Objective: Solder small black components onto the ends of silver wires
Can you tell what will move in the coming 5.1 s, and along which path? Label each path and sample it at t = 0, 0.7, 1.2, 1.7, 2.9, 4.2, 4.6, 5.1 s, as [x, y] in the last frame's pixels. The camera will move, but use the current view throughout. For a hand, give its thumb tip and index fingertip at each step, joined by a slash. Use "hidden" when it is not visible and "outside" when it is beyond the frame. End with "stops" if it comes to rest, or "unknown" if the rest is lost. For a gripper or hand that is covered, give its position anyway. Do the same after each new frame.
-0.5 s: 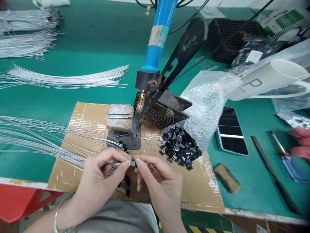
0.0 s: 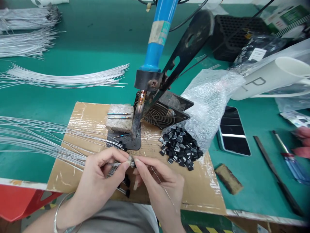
silver wires (small bunch): [77, 157] [76, 151] [73, 143] [73, 140] [71, 140] stops
small black component: [133, 164] [135, 156] [133, 147] [133, 142] stops
thin solder wire: [164, 188] [161, 179] [158, 176] [161, 168] [161, 170] [159, 174] stops
left hand: [128, 161]/[130, 169] [129, 154]/[129, 160] [127, 144]/[127, 149] [127, 140]/[128, 145] [126, 141]/[128, 145] stops
right hand: [136, 162]/[134, 160] [159, 160]/[153, 153] [143, 154]/[145, 166] [143, 146]/[147, 159] [143, 147]/[147, 161] [143, 150]/[145, 162] stops

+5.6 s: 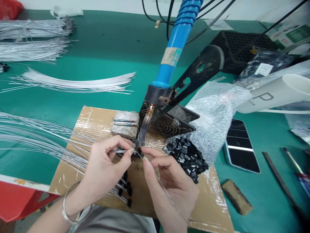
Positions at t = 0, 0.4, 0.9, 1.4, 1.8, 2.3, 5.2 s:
thin solder wire: [162, 186] [160, 185] [159, 188] [158, 188] [157, 189] [157, 190] hidden
left hand: [131, 149]/[133, 154] [131, 150]/[133, 155] [130, 149]/[132, 154] [130, 150]/[134, 155] [130, 149]/[134, 154] [130, 150]/[133, 156] [60, 118]/[62, 116]
right hand: [146, 160]/[147, 170] [144, 162]/[147, 169] [142, 164]/[146, 168] stops

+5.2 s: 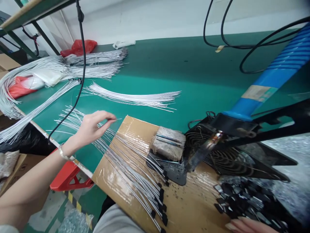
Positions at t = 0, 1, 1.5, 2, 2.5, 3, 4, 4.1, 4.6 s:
silver wires (small bunch): hidden hidden [129, 103] [101, 140] [117, 155] [128, 151] [126, 159] stops
left hand: [114, 121]/[116, 120] [153, 103]/[151, 105] [150, 92]/[151, 93] [135, 161]/[142, 164] [155, 186]/[167, 193] [167, 206]/[160, 212] [175, 194]/[167, 203] [176, 194]/[170, 205] [175, 193]/[167, 201]

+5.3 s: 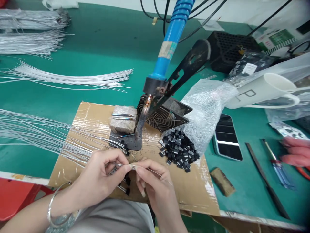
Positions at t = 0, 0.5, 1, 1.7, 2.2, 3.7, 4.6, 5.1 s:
thin solder wire: [155, 173] [156, 176] [156, 177] [158, 178] [158, 177] [178, 182] [175, 181] [171, 179]
small black component: hidden hidden hidden hidden hidden [162, 154] [149, 165] [144, 161]
left hand: [129, 164]/[126, 175] [127, 161]/[127, 170] [129, 159]/[126, 170] [129, 159]/[128, 169] [129, 159]/[130, 168] [130, 158]/[131, 160] stops
right hand: [137, 166]/[132, 169] [139, 163]/[133, 166] [141, 164]/[135, 160] [138, 163]/[134, 163] [138, 164]/[135, 167] [163, 157]/[165, 153] [150, 159]/[149, 160] [145, 156]/[144, 157]

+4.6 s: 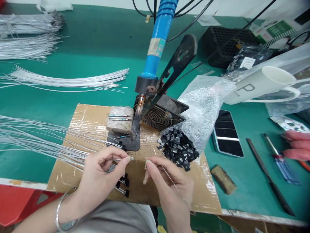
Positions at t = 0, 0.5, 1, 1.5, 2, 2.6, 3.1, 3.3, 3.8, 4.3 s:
thin solder wire: [172, 181] [168, 179] [164, 181] [162, 181] [162, 182] [162, 182] [162, 182] [167, 189] [162, 181] [163, 173]
silver wires (small bunch): [77, 157] [78, 156] [78, 155] [78, 155] [77, 155] [78, 155] [79, 155] [78, 152] [76, 143] [75, 140]
small black component: [146, 166] [141, 162] [133, 161] [133, 161] [133, 162] [134, 163] [134, 162] [136, 159] [134, 150] [132, 144]
left hand: [126, 158]/[128, 161] [126, 157]/[128, 161] [128, 158]/[131, 165] [128, 159]/[131, 166] [129, 159]/[130, 167] [128, 160]/[129, 167] [130, 158]/[130, 166] [129, 156]/[129, 163] [128, 149]/[128, 154] [127, 143]/[126, 147]
right hand: [147, 160]/[146, 161] [142, 157]/[140, 158] [136, 158]/[135, 158] [136, 159]/[135, 159] [136, 160]/[135, 159] [136, 161]/[135, 160] [137, 159]/[134, 160] [153, 159]/[139, 151] [148, 159]/[148, 172] [146, 149]/[148, 164]

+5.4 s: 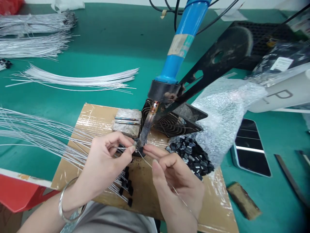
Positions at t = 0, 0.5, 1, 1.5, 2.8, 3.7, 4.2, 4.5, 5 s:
thin solder wire: [173, 189] [173, 189] [172, 190] [172, 190] [169, 190] [167, 190] stops

